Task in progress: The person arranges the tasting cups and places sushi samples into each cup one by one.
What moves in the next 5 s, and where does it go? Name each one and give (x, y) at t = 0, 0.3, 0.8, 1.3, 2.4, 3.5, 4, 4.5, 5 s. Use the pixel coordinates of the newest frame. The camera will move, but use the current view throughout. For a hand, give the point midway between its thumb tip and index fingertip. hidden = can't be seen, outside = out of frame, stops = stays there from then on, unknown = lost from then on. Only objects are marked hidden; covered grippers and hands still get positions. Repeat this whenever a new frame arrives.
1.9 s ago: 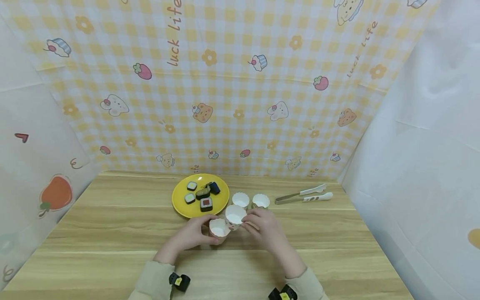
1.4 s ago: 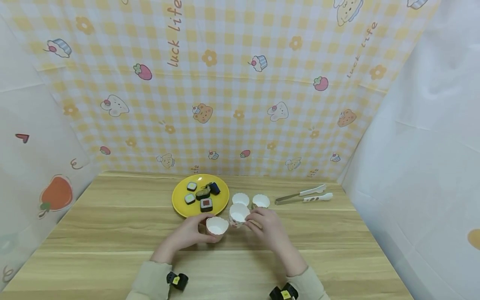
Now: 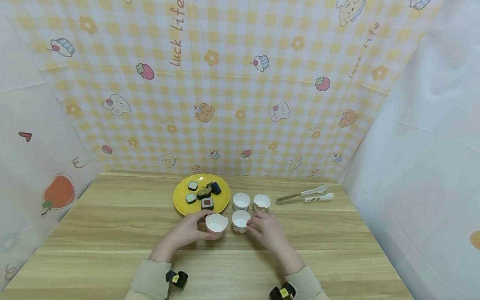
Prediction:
orange patterned paper tasting cup: (216, 224) (217, 224) (217, 224) (217, 223) (219, 226) (223, 228) stops
left hand: (214, 227) (214, 227) (213, 227) (214, 226) (216, 228) (220, 232) stops
right hand: (244, 228) (244, 230) (243, 229) (243, 226) (233, 231) (228, 236) (229, 239) stops

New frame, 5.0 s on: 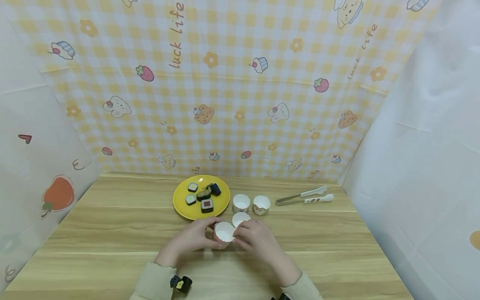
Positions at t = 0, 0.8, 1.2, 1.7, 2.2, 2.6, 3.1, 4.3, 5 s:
orange patterned paper tasting cup: (224, 232) (226, 230) (228, 228) (233, 225) (240, 220) (247, 216) (257, 212) (266, 218) (265, 222)
right hand: (230, 241) (232, 238) (235, 236) (238, 233) (245, 228) (252, 224) (259, 222) (268, 227) (268, 230)

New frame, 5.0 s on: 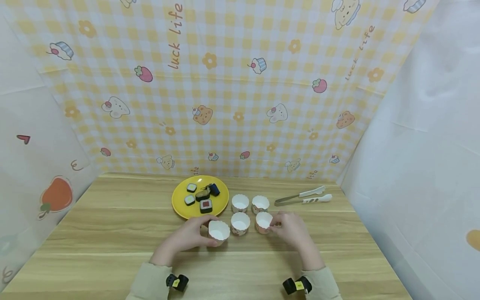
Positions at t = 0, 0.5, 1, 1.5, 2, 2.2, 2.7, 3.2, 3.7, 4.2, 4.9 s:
left hand: (216, 233) (216, 232) (216, 233) (217, 233) (218, 233) (218, 233) (219, 233) (220, 236) (222, 238) stops
right hand: (267, 230) (267, 229) (267, 227) (267, 223) (261, 224) (256, 226) (241, 235) (235, 241) (232, 244) stops

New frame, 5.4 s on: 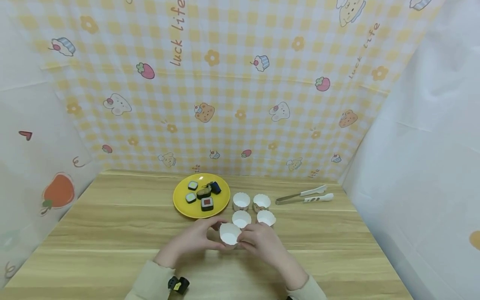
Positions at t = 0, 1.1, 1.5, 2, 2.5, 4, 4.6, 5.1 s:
patterned paper tasting cup: (230, 235) (242, 242) stops
left hand: (224, 236) (186, 206) (175, 199) (165, 197) (166, 198) (174, 204) stops
right hand: (235, 246) (247, 251) (249, 253) (249, 255) (248, 255) (249, 249) (259, 233) (276, 218)

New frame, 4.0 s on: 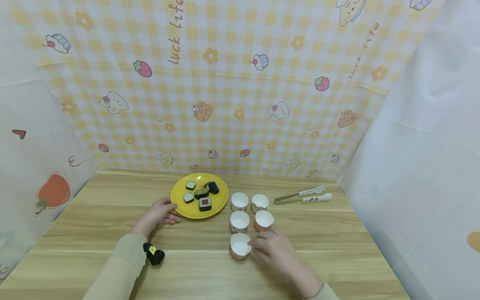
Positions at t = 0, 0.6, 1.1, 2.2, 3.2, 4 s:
right hand: (247, 250) (257, 234) (274, 219) (292, 203) (285, 204) (286, 200)

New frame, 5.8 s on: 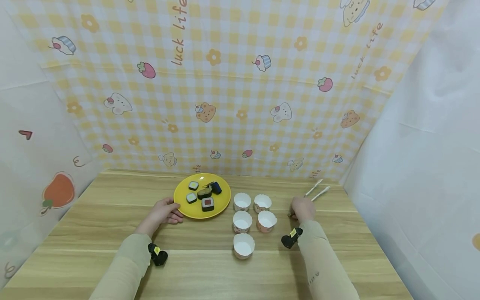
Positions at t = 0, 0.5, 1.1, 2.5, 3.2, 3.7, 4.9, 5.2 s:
white-tipped metal tongs: (308, 197) (307, 197) (307, 194) (296, 190) (278, 193) (262, 197) (245, 198) (240, 197)
right hand: (294, 210) (297, 206) (302, 207) (299, 203) (284, 207) (272, 210) (257, 205) (253, 203)

